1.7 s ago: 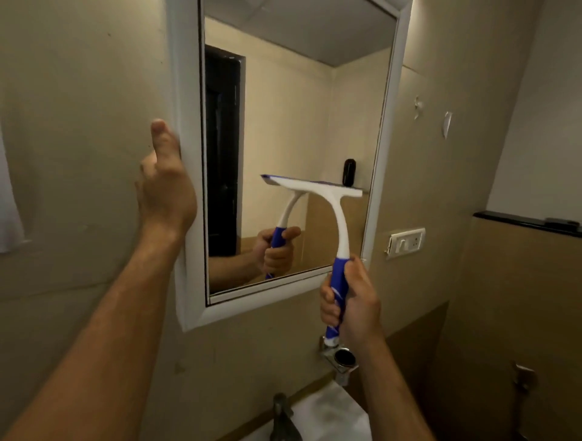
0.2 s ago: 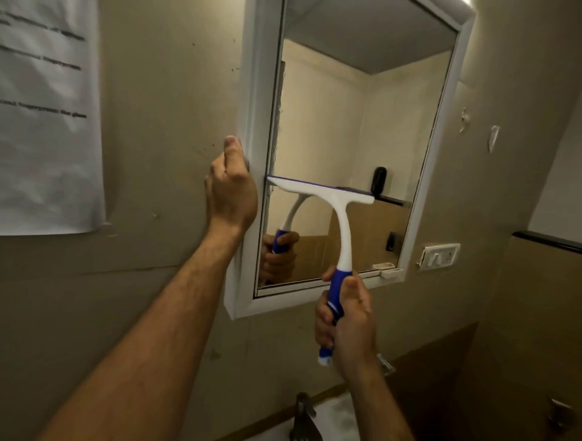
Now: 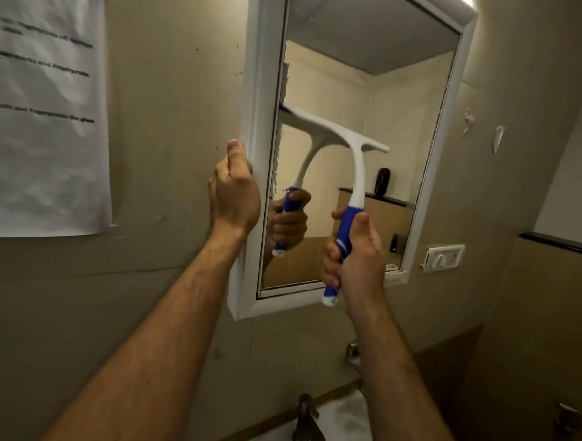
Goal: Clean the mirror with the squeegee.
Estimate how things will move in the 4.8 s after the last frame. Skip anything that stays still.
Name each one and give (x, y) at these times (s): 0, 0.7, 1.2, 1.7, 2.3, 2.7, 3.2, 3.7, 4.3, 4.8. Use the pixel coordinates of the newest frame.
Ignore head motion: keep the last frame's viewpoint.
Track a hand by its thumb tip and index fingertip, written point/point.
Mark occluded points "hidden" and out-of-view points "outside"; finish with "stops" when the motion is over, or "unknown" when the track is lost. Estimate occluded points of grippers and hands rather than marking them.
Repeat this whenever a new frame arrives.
white and blue squeegee: (359, 186) (353, 233) (339, 313) (344, 293) (366, 210) (348, 259) (364, 179) (363, 175) (402, 161) (431, 155)
left hand: (232, 138)/(252, 168) (233, 138)/(242, 146) (222, 161)/(248, 192) (226, 161)/(255, 185) (228, 161)/(257, 181) (225, 163)/(247, 171) (233, 161)/(263, 168) outside/(234, 18) outside/(225, 8) outside/(272, 40)
right hand: (361, 212)/(331, 215) (354, 261)/(329, 263) (346, 344)/(328, 354) (346, 321)/(327, 332) (368, 234)/(343, 243) (352, 284)/(329, 289) (365, 200)/(343, 211) (367, 195)/(345, 208) (406, 178)/(380, 193) (436, 165)/(409, 182)

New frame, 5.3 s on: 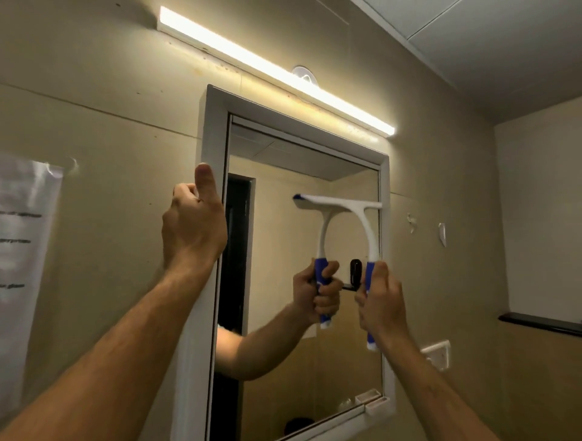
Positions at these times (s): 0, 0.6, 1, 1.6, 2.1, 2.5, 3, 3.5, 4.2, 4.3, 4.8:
white and blue squeegee: (374, 249) (377, 252) (380, 237) (385, 286) (397, 314) (390, 359) (384, 345) (391, 356) (390, 425) (392, 435) outside
left hand: (321, 259)/(327, 275) (289, 242)/(307, 242) (201, 163)/(204, 185) (213, 186)/(211, 201) (211, 207)/(211, 226) (202, 204)/(206, 223) (204, 213)/(202, 230) (193, 247)/(202, 260) (191, 301)/(215, 313) (189, 304)/(213, 310) (187, 304)/(196, 294)
right hand: (379, 257)/(360, 281) (384, 263)/(366, 262) (386, 248)/(369, 249) (392, 302)/(374, 301) (407, 334)/(388, 328) (402, 383)/(382, 374) (401, 372)/(378, 362) (407, 380)/(378, 396) outside outside outside

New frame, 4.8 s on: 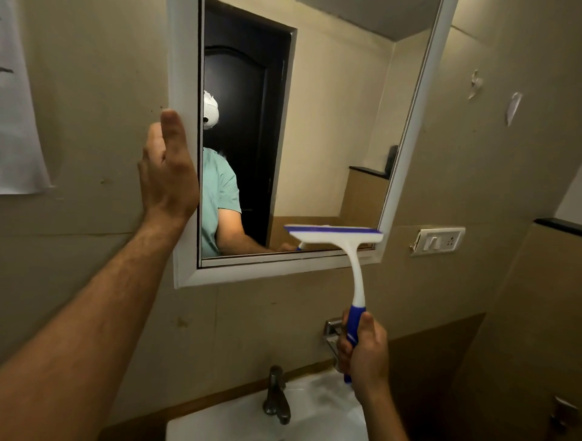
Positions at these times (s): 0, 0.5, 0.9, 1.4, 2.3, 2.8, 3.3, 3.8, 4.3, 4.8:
white and blue squeegee: (358, 286) (363, 276) (358, 269) (307, 262) (281, 308) (278, 308) (282, 295) (290, 250) (289, 245) (304, 173)
left hand: (161, 112)/(179, 113) (172, 111)/(195, 134) (178, 124)/(201, 142) (175, 124)/(195, 135) (174, 122)/(181, 123) (168, 119)/(174, 117) (176, 120)/(197, 125) (176, 126)/(196, 128) (178, 121)/(199, 134) (137, 28)/(148, 55)
right hand: (366, 310)/(342, 321) (370, 299)/(348, 311) (364, 293)/(338, 305) (313, 296)/(290, 304) (290, 340)/(268, 345) (286, 343)/(264, 349) (291, 319)/(266, 334) (293, 280)/(270, 291) (294, 272)/(269, 283) (309, 201)/(282, 217)

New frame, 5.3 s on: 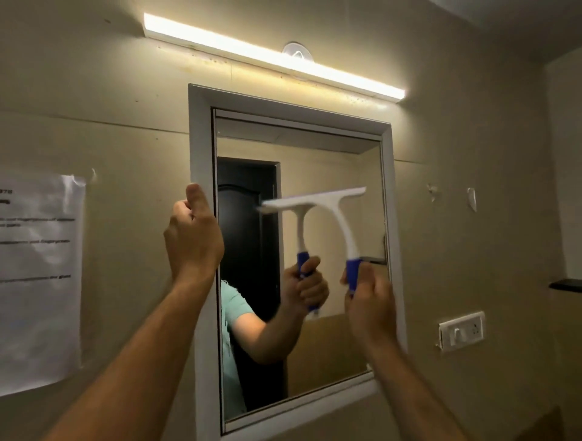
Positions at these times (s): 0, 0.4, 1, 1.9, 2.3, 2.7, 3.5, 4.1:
white and blue squeegee: (350, 244) (365, 227) (377, 278) (384, 321) (389, 373) (386, 344) (384, 368) (389, 400)
left hand: (187, 183)/(204, 207) (188, 177)/(203, 198) (189, 194)/(203, 210) (197, 272)/(206, 286) (200, 275)/(209, 285) (200, 278)/(208, 286) (199, 274)/(208, 284) (198, 275)/(208, 295)
right hand: (364, 259)/(342, 276) (378, 237)/(358, 258) (388, 294)/(368, 313) (398, 343)/(377, 356) (404, 393)/(383, 409) (399, 365)/(380, 376) (398, 394)/(376, 411) (404, 429)/outside

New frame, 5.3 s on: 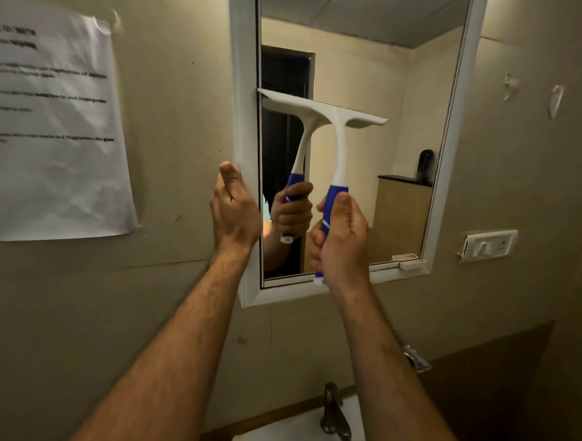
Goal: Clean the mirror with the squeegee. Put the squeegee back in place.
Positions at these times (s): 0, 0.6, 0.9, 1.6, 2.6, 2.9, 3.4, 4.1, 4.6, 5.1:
white and blue squeegee: (341, 168) (341, 250) (340, 260) (338, 298) (350, 288) (339, 319) (349, 291) (306, 382) outside outside
left hand: (226, 165)/(239, 161) (220, 164)/(227, 159) (221, 152)/(230, 148) (221, 150)/(235, 158) (230, 158)/(229, 152) (229, 157)/(225, 149) (234, 182)/(234, 180) (201, 433)/(174, 386) outside outside
right hand: (340, 194)/(316, 202) (344, 281)/(321, 280) (345, 291)/(323, 295) (342, 331)/(324, 338) (355, 323)/(334, 328) (344, 348)/(328, 355) (356, 318)/(341, 335) (312, 415)/(296, 440) outside outside

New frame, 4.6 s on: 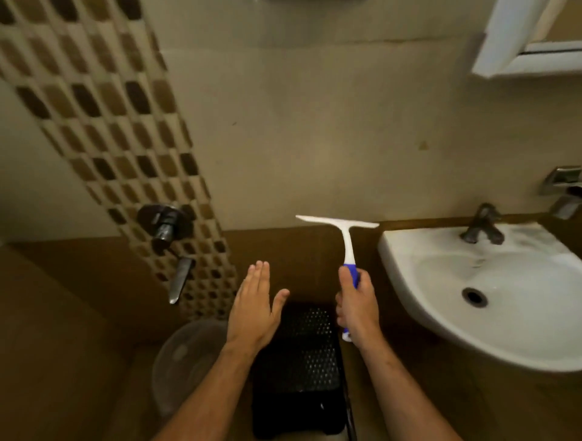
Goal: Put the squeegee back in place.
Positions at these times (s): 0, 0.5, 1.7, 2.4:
white and blue squeegee: (349, 254) (291, 319) (285, 344) (281, 340)
left hand: (285, 288)/(264, 262) (238, 345)/(221, 329) (259, 355)/(250, 347) (258, 352)/(249, 343)
right hand: (341, 267)/(337, 275) (285, 331)/(288, 341) (278, 356)/(288, 352) (269, 350)/(290, 337)

